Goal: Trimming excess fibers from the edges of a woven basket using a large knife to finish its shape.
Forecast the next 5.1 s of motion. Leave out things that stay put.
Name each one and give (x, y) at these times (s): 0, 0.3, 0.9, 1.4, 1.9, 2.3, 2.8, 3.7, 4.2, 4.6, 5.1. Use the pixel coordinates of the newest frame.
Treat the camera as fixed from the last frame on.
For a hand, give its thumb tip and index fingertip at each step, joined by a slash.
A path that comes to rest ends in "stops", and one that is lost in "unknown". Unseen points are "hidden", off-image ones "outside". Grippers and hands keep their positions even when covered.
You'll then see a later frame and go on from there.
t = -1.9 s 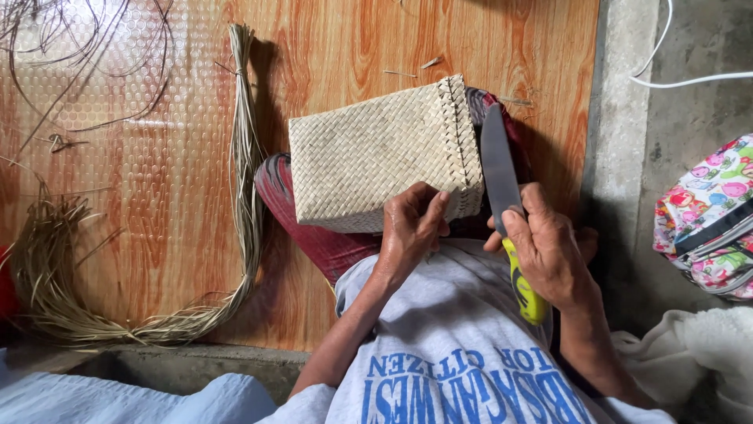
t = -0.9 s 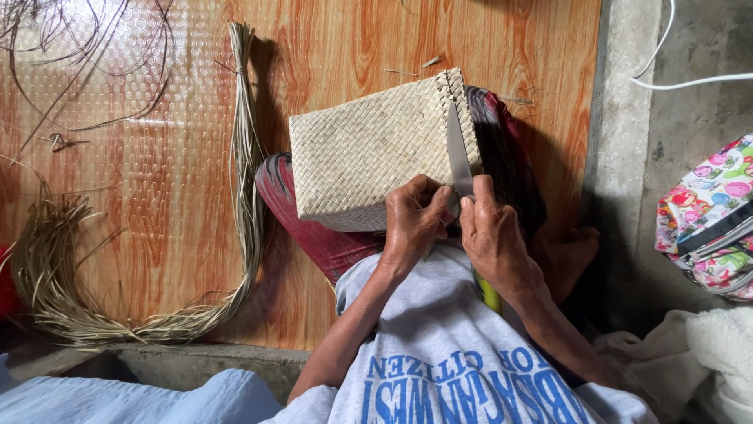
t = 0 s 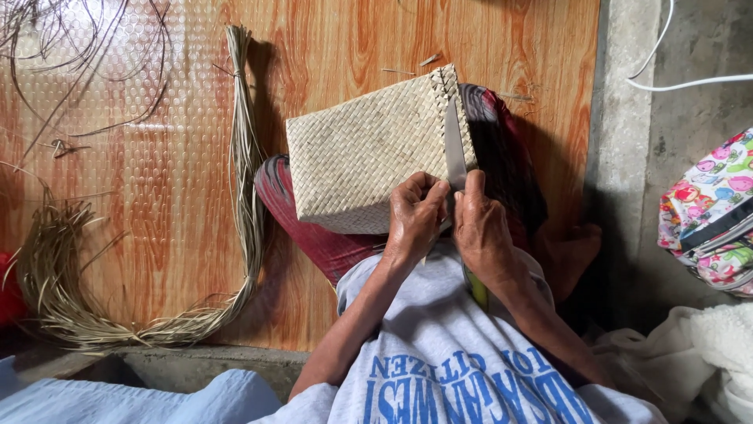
woven straw basket: (381, 150) (380, 149) (380, 149) (364, 143) (368, 138) (398, 163) (381, 178) (382, 177) (391, 178) (383, 170) (384, 170)
large knife with yellow-green handle: (462, 198) (462, 197) (465, 210) (465, 215) (470, 175) hidden hidden (480, 211) (514, 190) (495, 198) (498, 200)
left hand: (444, 183)/(447, 194) (447, 178)/(450, 189) (447, 180)/(447, 191) (392, 168)/(396, 178) (385, 182)/(388, 188) (399, 129)/(405, 127) (493, 127)/(493, 120) (330, 180)/(308, 153) (373, 224)/(352, 212) (415, 198)/(400, 181) (426, 200)/(414, 201)
right hand: (457, 197)/(459, 189) (453, 203)/(461, 188) (462, 209)/(472, 184) (463, 210)/(476, 191) (446, 183)/(454, 201) (416, 208)/(414, 182) (421, 222)/(418, 197) (448, 226)/(458, 230) (477, 199)/(485, 188) (463, 213)/(469, 196) (465, 214)/(471, 197)

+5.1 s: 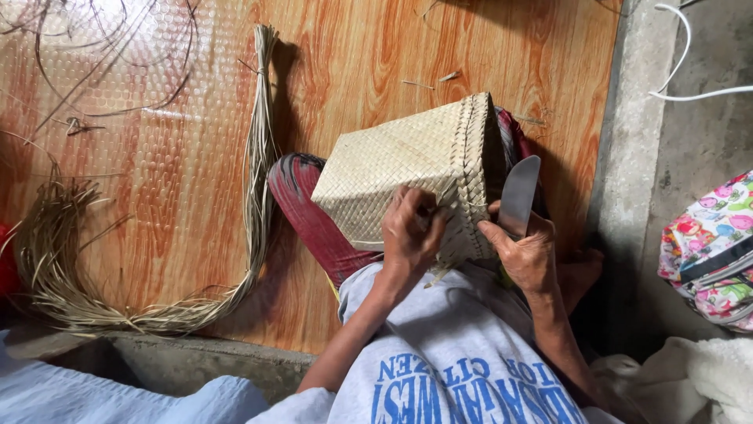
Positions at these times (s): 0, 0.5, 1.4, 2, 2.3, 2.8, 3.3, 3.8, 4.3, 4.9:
woven straw basket: (406, 174) (409, 173) (418, 167) (413, 169) (414, 168) (416, 167) (411, 148) (387, 84) (393, 110) (426, 133)
large knife with yellow-green handle: (514, 214) (515, 215) (543, 194) (470, 194) (469, 191) (468, 187) (482, 211) (488, 76) (462, 65) (415, 233)
short straw fiber strip: hidden hidden hidden hidden hidden hidden (412, 256) (406, 248) (374, 252) hidden
left hand: (447, 207)/(435, 207) (449, 193)/(445, 198) (445, 180)/(448, 188) (455, 186)/(456, 196) (453, 188)/(457, 199) (454, 189)/(459, 198) (421, 174)/(422, 184) (407, 190)/(409, 190) (364, 203)/(365, 203) (274, 165)/(270, 165)
right hand: (480, 225)/(488, 209) (480, 224)/(490, 210) (526, 199)/(530, 194) (464, 203)/(476, 207) (464, 200)/(475, 204) (463, 199)/(474, 199) (474, 210)/(486, 200) (490, 67)/(489, 91) (443, 64)/(457, 73) (418, 227)/(411, 223)

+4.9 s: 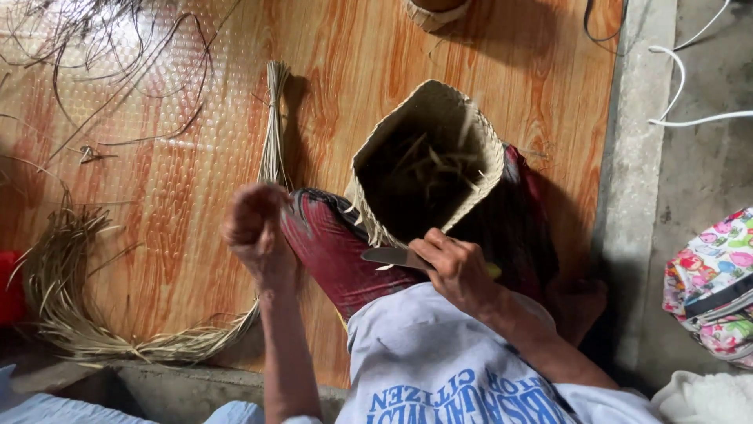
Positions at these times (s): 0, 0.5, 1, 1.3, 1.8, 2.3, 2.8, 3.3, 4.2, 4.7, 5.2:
woven straw basket: (426, 165) (447, 189) (445, 206) (425, 229) (422, 225) (416, 236) (421, 224) (419, 229) (420, 222) stops
large knife with yellow-green handle: (418, 259) (435, 262) (564, 242) (542, 243) (536, 253) (527, 264) (533, 258) (530, 262) (538, 255) stops
left hand: (284, 197)/(280, 197) (468, 184)/(470, 179) (393, 227)/(383, 198) (381, 248)/(370, 215) (423, 230)/(413, 196) (408, 227)/(409, 218) (381, 229)/(381, 216) (401, 227)/(400, 226) (392, 234)/(386, 222) (361, 225)/(359, 217) (372, 245)/(364, 223)
right hand: (420, 254)/(413, 250) (452, 262)/(445, 258) (528, 247)/(540, 242) (518, 252)/(525, 273) (512, 256)/(522, 266) (496, 262)/(504, 275) (503, 262)/(512, 273) (504, 260)/(511, 271) (510, 261)/(523, 269) (509, 260)/(521, 269) (510, 257)/(525, 273)

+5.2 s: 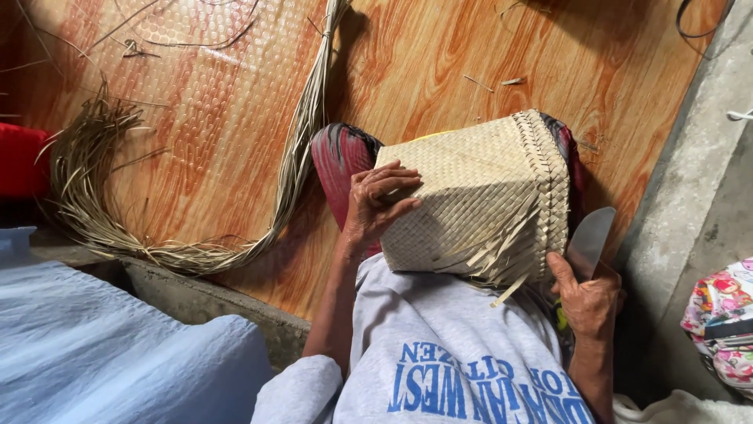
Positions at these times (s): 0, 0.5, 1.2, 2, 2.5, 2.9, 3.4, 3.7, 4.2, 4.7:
left hand: (425, 209)/(421, 183) (434, 208)/(430, 184) (436, 192)/(434, 189) (422, 174)/(427, 170) (421, 205)/(412, 176) (419, 197)/(413, 183) (434, 197)/(430, 187) (435, 188)/(428, 188) (379, 173)/(387, 165) (406, 200)/(403, 182)
right hand: (552, 256)/(562, 276) (552, 259)/(560, 271) (554, 260)/(560, 277) (557, 261)/(565, 273) (553, 255)/(560, 269) (553, 254)/(561, 270) (552, 255)/(560, 268) (550, 257)/(561, 263) stops

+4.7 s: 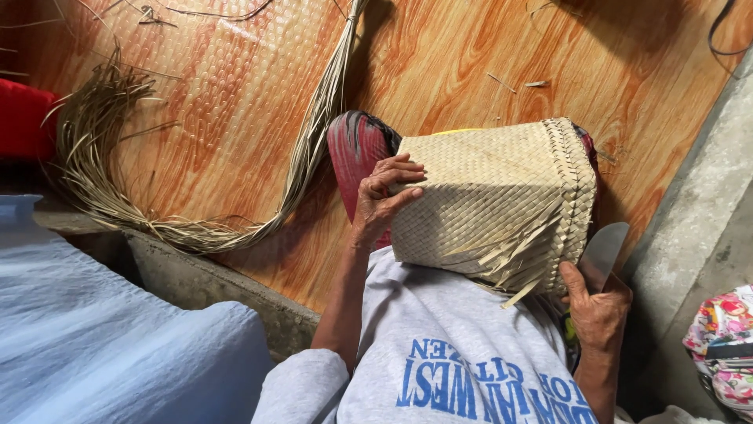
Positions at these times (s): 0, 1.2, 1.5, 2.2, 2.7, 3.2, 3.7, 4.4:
left hand: (425, 198)/(422, 179) (441, 193)/(439, 190) (456, 191)/(451, 183) (396, 173)/(404, 166) (420, 199)/(416, 181) (434, 203)/(429, 184) (442, 190)/(440, 186) (451, 186)/(451, 179)

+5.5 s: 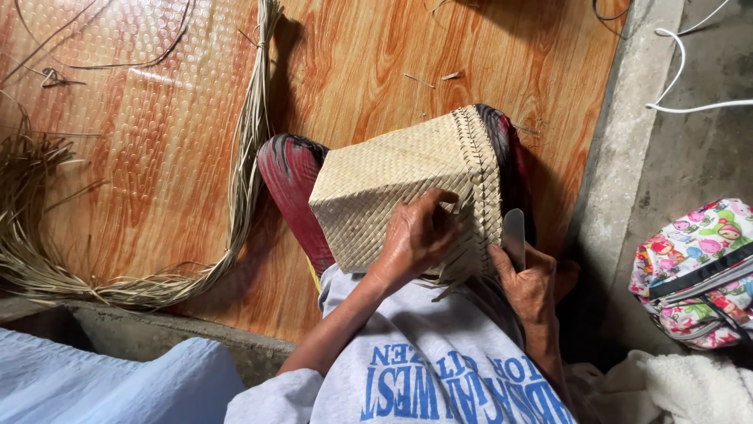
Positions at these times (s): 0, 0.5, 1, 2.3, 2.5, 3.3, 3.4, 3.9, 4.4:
large knife with yellow-green handle: (514, 247) (515, 249) (515, 250) (539, 253) (543, 239) (481, 208) (480, 209) stops
left hand: (463, 228)/(458, 202) (444, 172)/(455, 203) (469, 197)/(460, 207) (460, 202)/(457, 213) (455, 197)/(454, 210) (461, 198)/(457, 215) (461, 198)/(457, 216) (458, 199)/(457, 219) (460, 197)/(463, 215)
right hand: (488, 247)/(499, 266) (489, 249)/(497, 263) (491, 250)/(501, 268) (517, 258)/(527, 261) (525, 251)/(518, 253) (475, 212)/(485, 220) stops

